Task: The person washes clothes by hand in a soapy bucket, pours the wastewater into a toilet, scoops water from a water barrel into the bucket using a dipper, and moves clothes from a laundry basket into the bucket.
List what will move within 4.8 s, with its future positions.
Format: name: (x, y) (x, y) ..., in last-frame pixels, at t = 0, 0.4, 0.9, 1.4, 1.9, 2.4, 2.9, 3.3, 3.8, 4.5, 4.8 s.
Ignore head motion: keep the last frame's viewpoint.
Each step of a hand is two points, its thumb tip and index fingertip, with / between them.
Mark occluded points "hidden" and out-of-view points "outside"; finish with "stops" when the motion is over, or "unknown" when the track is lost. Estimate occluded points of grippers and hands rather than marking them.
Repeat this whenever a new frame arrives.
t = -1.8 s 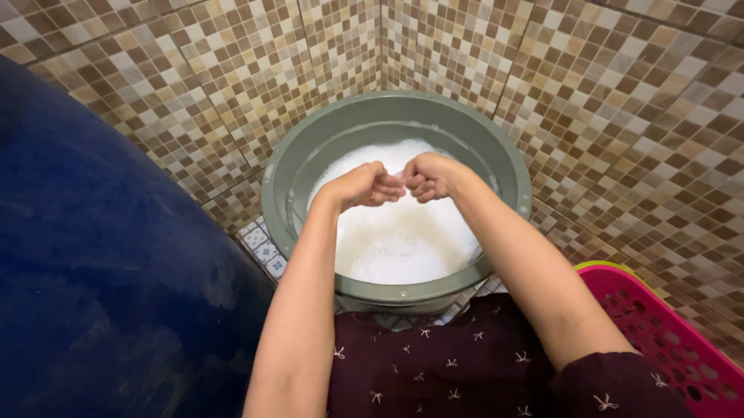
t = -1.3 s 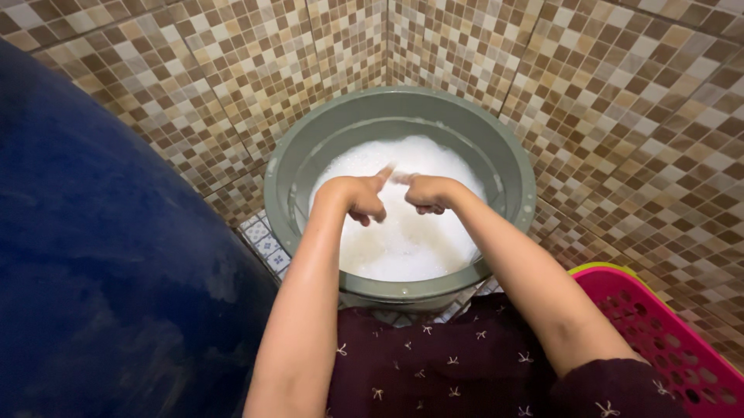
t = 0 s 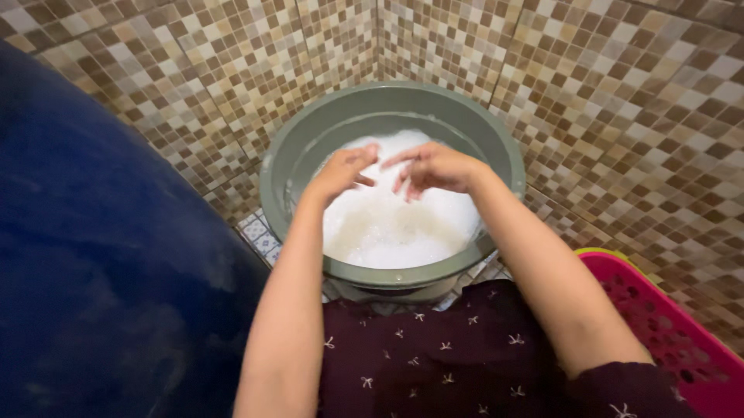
left hand: (374, 161)/(367, 139) (354, 176)/(352, 168) (366, 198)/(363, 147) (393, 265)/(397, 255) (377, 317)/(382, 303) (347, 286)/(348, 273) (364, 245)/(354, 242) (362, 198)/(354, 200) (347, 113)/(347, 108) (357, 133)/(357, 130) (380, 168)/(383, 167)
right hand: (413, 183)/(386, 175) (429, 202)/(410, 164) (434, 218)/(437, 150) (445, 276)/(419, 260) (468, 312)/(431, 282) (416, 265)/(380, 234) (408, 228)/(393, 200) (390, 196)/(381, 171) (363, 126)/(356, 112) (400, 125)/(390, 127) (434, 191)/(423, 191)

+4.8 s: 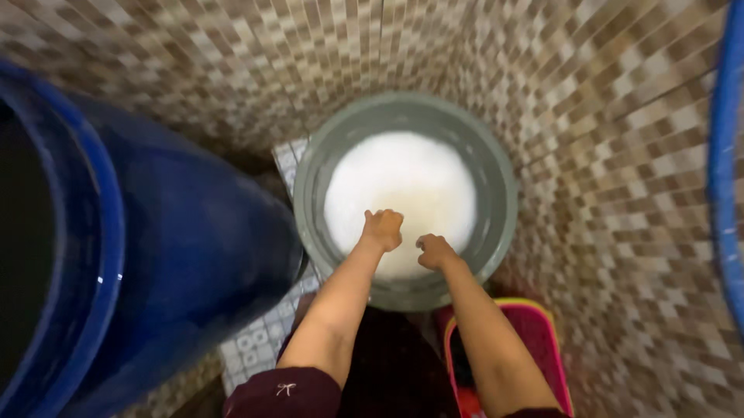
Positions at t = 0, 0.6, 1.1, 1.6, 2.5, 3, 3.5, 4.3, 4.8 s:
gray-green plastic wash bucket: (405, 201) (411, 180) (409, 195) (403, 230) (410, 217) (409, 237) (410, 244) (425, 253) (429, 259)
left hand: (392, 232)/(395, 227) (387, 292)/(385, 287) (382, 296)/(386, 294) (382, 329)/(390, 323) (396, 294)/(403, 283) (405, 308)/(413, 295) (412, 310)/(418, 296) (441, 315)/(443, 297) (445, 307)/(445, 292)
right hand: (425, 256)/(418, 246) (402, 292)/(401, 284) (408, 298)/(407, 298) (422, 330)/(417, 325) (433, 289)/(427, 284) (437, 301)/(428, 294) (443, 300)/(432, 295) (486, 306)/(455, 295) (490, 296)/(454, 286)

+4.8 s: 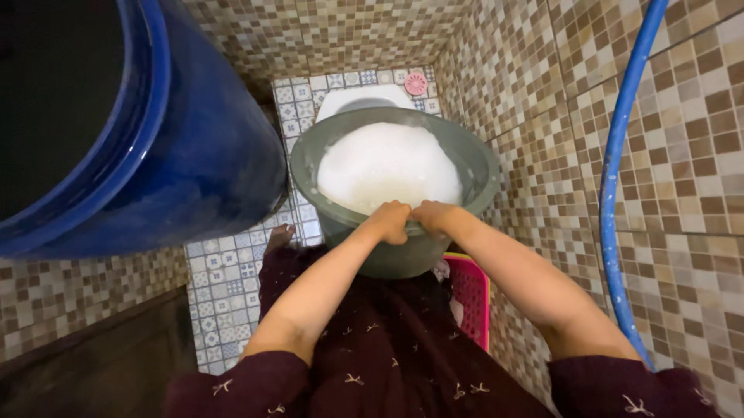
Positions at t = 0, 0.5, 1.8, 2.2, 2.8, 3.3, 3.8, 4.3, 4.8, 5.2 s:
left hand: (399, 233)/(402, 223) (395, 220)/(403, 211) (393, 198)/(395, 194) (391, 198)/(394, 191) (390, 191)/(395, 186) (389, 188)/(395, 183) (390, 186)/(394, 180) (390, 183)/(394, 179) (389, 178)/(392, 174) (387, 168)/(390, 170)
right hand: (440, 234)/(411, 223) (435, 219)/(415, 211) (424, 190)/(420, 191) (423, 187)/(416, 187) (420, 182)/(413, 181) (422, 179)/(412, 177) (422, 177)/(411, 176) (420, 174)/(411, 174) (418, 168)/(410, 168) (419, 165)/(411, 166)

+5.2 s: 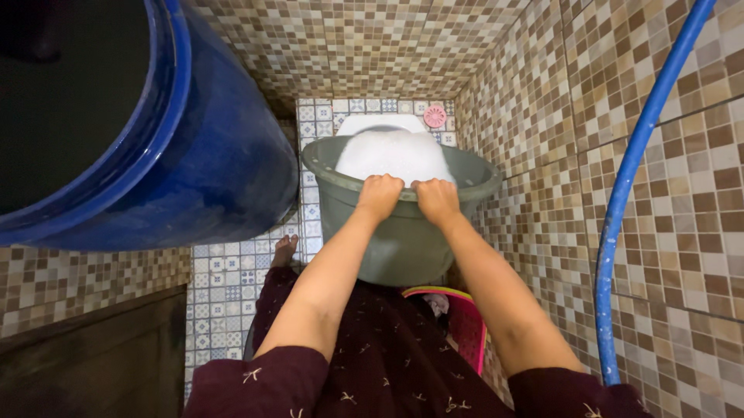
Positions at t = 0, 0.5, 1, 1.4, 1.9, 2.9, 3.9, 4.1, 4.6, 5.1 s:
gray-green plastic wash bucket: (400, 203) (393, 204) (396, 209) (395, 209) (393, 203) (393, 228) (400, 202) (403, 195) (406, 181) (400, 180)
left hand: (391, 190)/(393, 192) (392, 187)/(393, 191) (392, 188)/(394, 192) (388, 186)/(392, 187) (384, 180)/(389, 180) (368, 199)/(383, 190) (350, 174)/(361, 161) (343, 169)/(348, 156) (330, 168)/(339, 159) (358, 188)/(361, 157)
right hand: (421, 191)/(414, 191) (419, 188)/(411, 187) (419, 188)/(413, 190) (416, 181)/(410, 183) (418, 171)/(410, 171) (403, 184)/(402, 186) (375, 146)/(378, 148) (365, 141)/(369, 142) (337, 132)/(342, 134) (380, 135)/(385, 139)

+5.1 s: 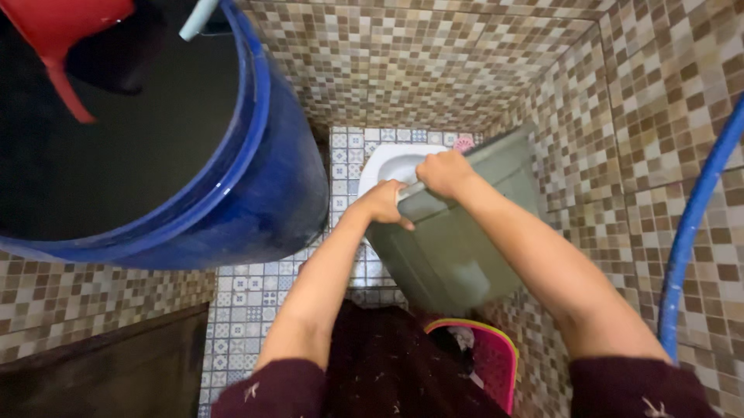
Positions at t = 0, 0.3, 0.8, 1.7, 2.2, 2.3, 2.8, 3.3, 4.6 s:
gray-green plastic wash bucket: (456, 226) (448, 190) (450, 189) (439, 196) (439, 208) (439, 205) (432, 212) stops
red plastic water dipper: (60, 23) (60, 23) (60, 23) (60, 23) (60, 23) (60, 23) (60, 23) outside outside
left hand: (407, 228)/(410, 197) (420, 230)/(427, 211) (423, 247)/(423, 246) (393, 271)/(395, 268) (394, 279)/(395, 276) (393, 272)/(394, 269) (118, 64)/(115, 61) (27, 9)/(25, 20) (328, 163)/(317, 151)
right hand: (429, 177)/(433, 179) (455, 212)/(457, 214) (455, 261)/(450, 251) (438, 296)/(431, 285) (433, 297)/(433, 296) (431, 290)/(430, 288) (217, 77)/(214, 73) (78, 60)/(85, 68) (177, 39)/(211, 40)

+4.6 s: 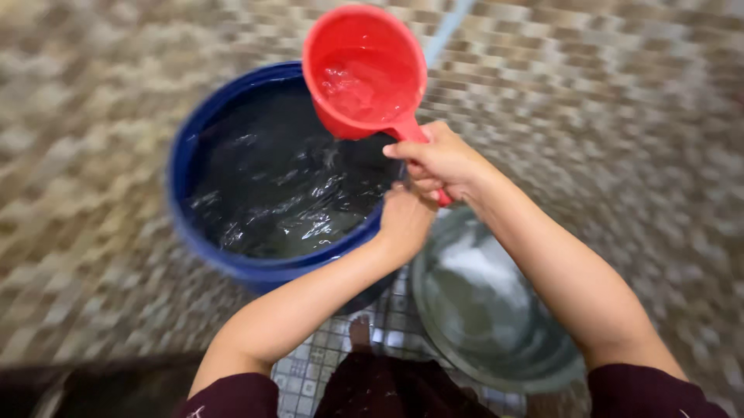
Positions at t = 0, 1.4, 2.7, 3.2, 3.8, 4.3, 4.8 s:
gray-green plastic wash bucket: (498, 296) (498, 296) (498, 296) (498, 296) (510, 302) (509, 294) (496, 312)
red plastic water dipper: (366, 74) (581, 198) (542, 224) (609, 279) (571, 224) (522, 217) (327, 86)
left hand: (442, 244)/(433, 231) (564, 209)/(570, 216) (530, 251)/(545, 258) (516, 269)/(511, 274) (460, 241)/(460, 245) (438, 236)/(439, 233) (333, 166)/(335, 167)
right hand: (391, 152)/(414, 156) (548, 242)/(552, 249) (586, 272)/(552, 268) (572, 284)/(573, 294) (539, 245)/(541, 259) (515, 272)/(520, 270) (371, 162)/(374, 142)

